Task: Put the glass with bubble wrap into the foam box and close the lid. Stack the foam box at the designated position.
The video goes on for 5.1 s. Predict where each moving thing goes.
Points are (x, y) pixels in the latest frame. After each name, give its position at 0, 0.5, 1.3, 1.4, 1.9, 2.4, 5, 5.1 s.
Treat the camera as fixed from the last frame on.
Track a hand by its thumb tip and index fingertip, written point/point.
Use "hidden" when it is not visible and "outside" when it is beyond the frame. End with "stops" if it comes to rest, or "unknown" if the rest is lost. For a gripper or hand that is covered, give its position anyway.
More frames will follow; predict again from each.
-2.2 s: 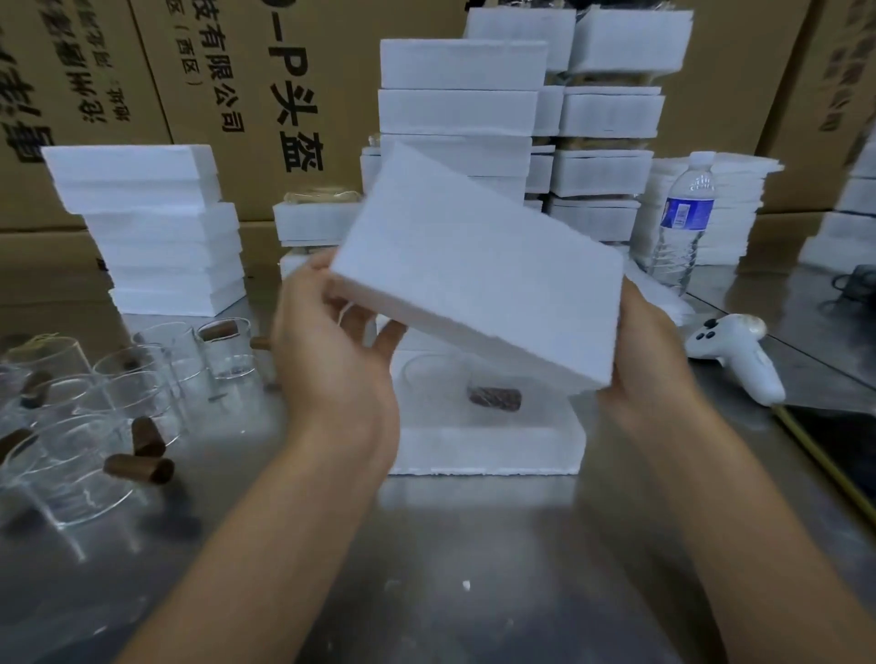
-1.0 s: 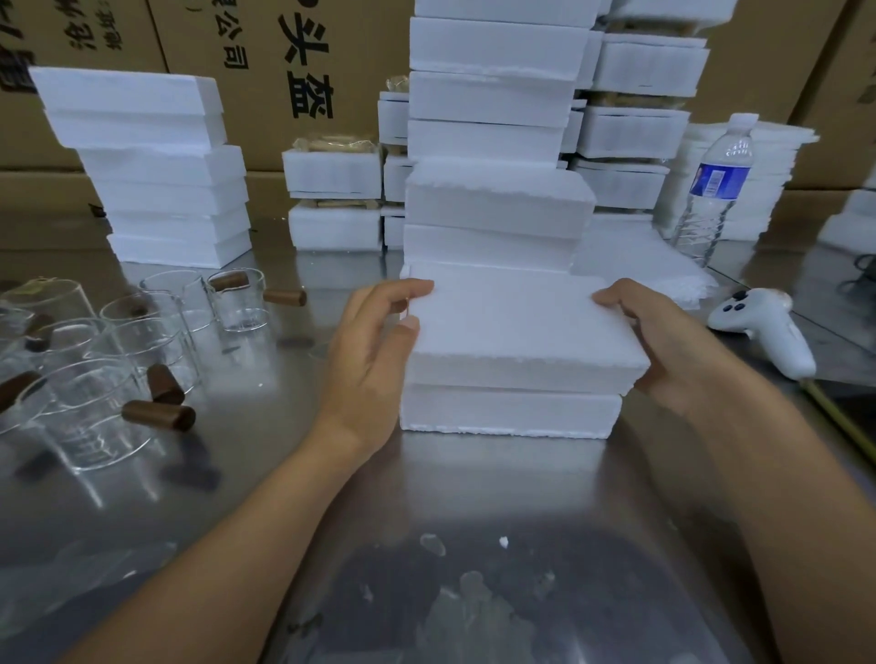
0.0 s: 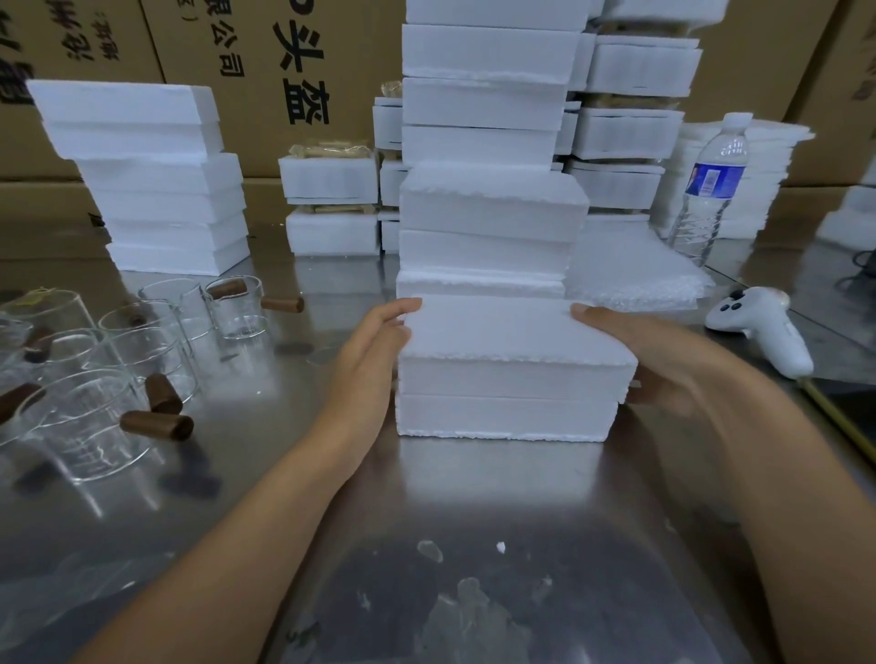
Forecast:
white foam box lid: (516, 342) (496, 311) (531, 35) (521, 58) (509, 97) stops
white foam box base: (506, 416) (490, 393) (516, 111) (508, 133) (499, 159) stops
left hand: (404, 324)/(424, 296) (408, 303)/(365, 251) (432, 326)/(408, 270) (442, 328)/(412, 272) (434, 332)/(418, 280) (436, 329)/(411, 285) unknown
right hand: (566, 305)/(572, 329) (572, 285)/(539, 314) (598, 1)/(591, 42) (574, 23)/(582, 75) (610, 63)/(598, 88) (465, 44)/(461, 21) unknown

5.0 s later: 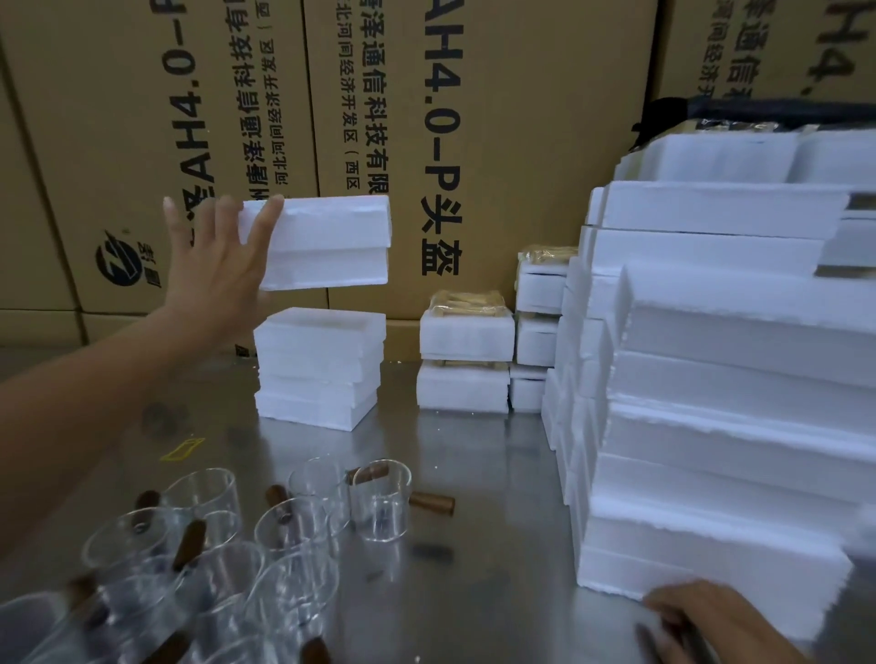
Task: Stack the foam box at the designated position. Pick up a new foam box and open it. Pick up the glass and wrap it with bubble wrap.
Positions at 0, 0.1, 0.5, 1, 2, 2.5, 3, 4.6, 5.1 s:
white foam box lid: hidden hidden (574, 404) outside outside (534, 562) outside outside outside
white foam box base: hidden hidden (589, 525) outside outside stops

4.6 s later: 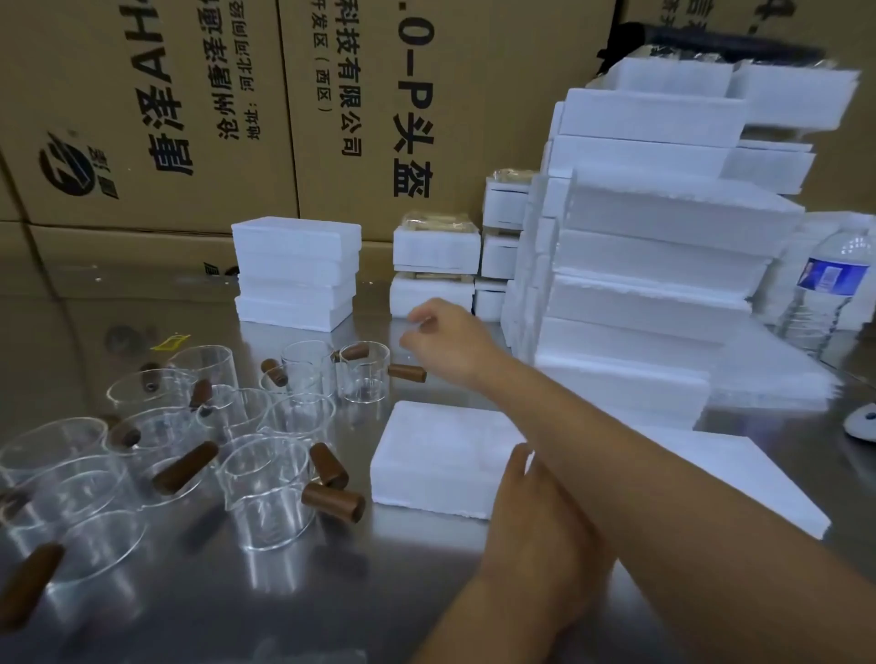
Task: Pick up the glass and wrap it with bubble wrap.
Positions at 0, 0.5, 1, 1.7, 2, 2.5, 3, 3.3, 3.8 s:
glass cup with wooden handle: (363, 372) hidden hidden (626, 376) (559, 350) (583, 354) (548, 347) (550, 335) (446, 294)
clear bubble wrap bag: hidden hidden hidden hidden hidden (756, 364) (768, 370) outside (592, 424)

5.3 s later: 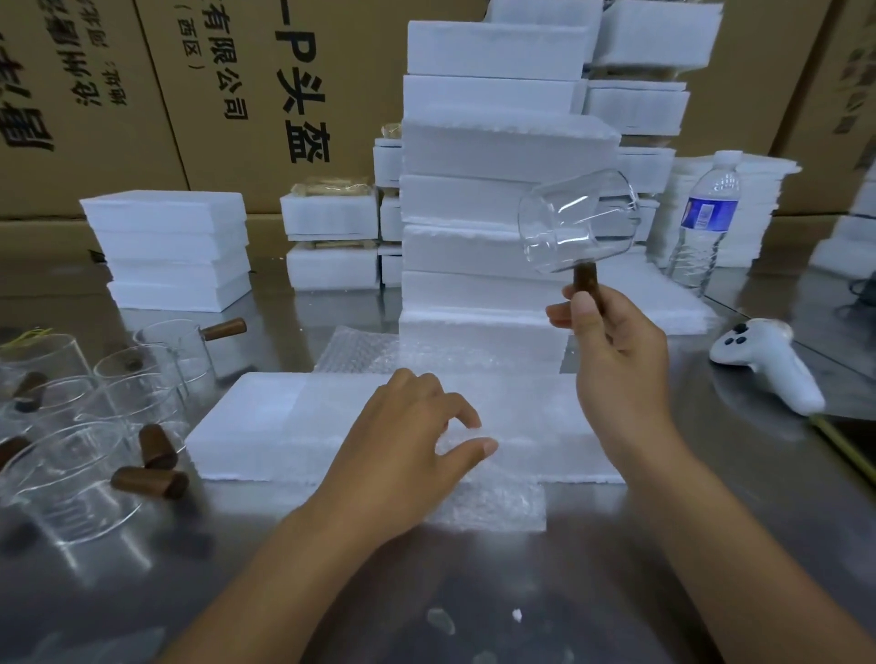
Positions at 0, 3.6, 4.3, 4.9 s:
glass cup with wooden handle: (578, 220) (394, 367) (345, 332) (433, 374)
clear bubble wrap bag: (445, 418) (448, 373) (401, 332) (499, 367)
left hand: (501, 436)/(486, 420) (392, 318)/(440, 324) (322, 300)/(382, 287) (451, 374)/(461, 346)
right hand: (580, 292)/(562, 284) (459, 429)/(444, 379) (438, 370)/(430, 351) (562, 302)/(557, 307)

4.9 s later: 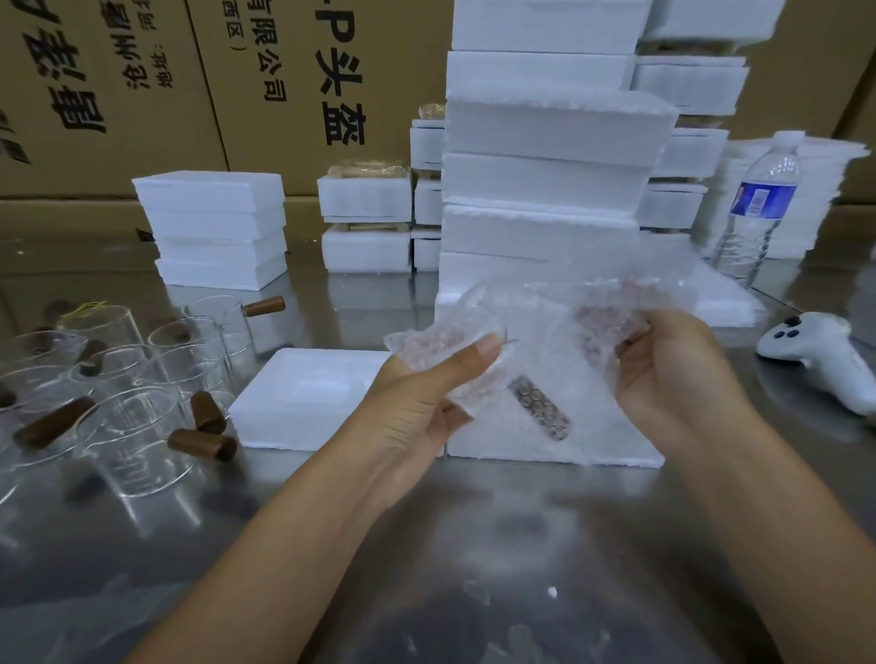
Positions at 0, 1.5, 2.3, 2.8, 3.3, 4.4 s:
glass cup with wooden handle: (472, 353) (495, 364) (501, 374) (492, 368) (510, 393) (489, 360)
clear bubble wrap bag: (541, 349) (516, 318) (517, 343) (503, 356) (514, 389) (502, 359)
left hand: (495, 352)/(502, 326) (551, 393)/(506, 326) (560, 409)/(513, 334) (546, 399)/(505, 318) (554, 435)/(534, 327) (513, 381)/(468, 321)
right hand: (607, 285)/(602, 290) (540, 321)/(527, 316) (522, 332)/(534, 330) (525, 331)/(498, 342) (506, 381)/(536, 336) (552, 324)/(543, 344)

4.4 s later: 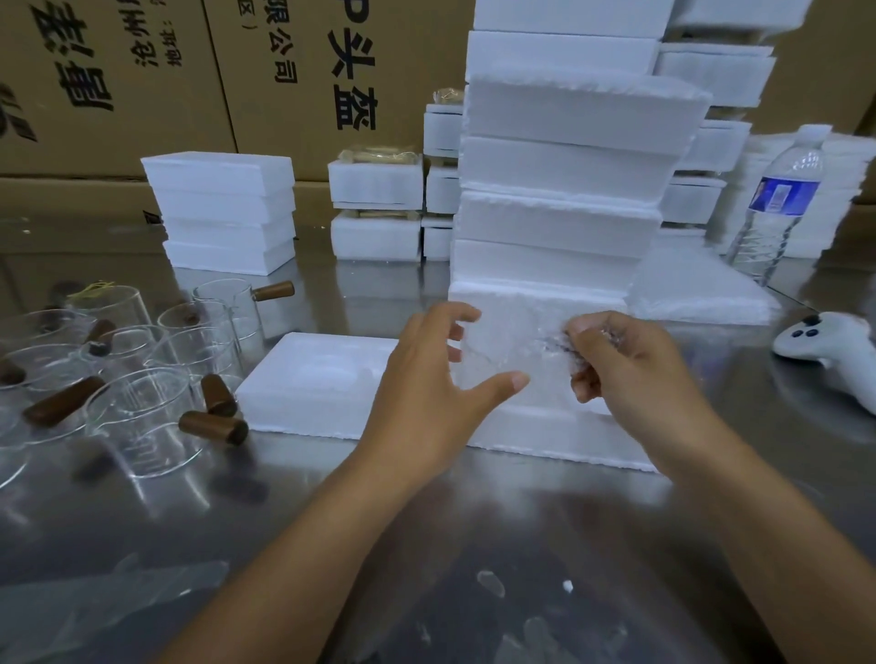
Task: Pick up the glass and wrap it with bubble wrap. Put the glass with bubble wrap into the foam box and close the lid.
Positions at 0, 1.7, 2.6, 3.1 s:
white foam box lid: (326, 386) (378, 203) (531, 341) (541, 363)
glass cup with wooden handle: (504, 350) (494, 375) hidden hidden
clear bubble wrap bag: (517, 350) (508, 376) hidden hidden
left hand: (531, 372)/(486, 310) (266, 242)/(284, 227) (406, 299)/(427, 285) (422, 325)/(443, 299)
right hand: (571, 315)/(561, 335) (642, 294)/(621, 321) (617, 302)/(602, 308) (596, 321)/(591, 335)

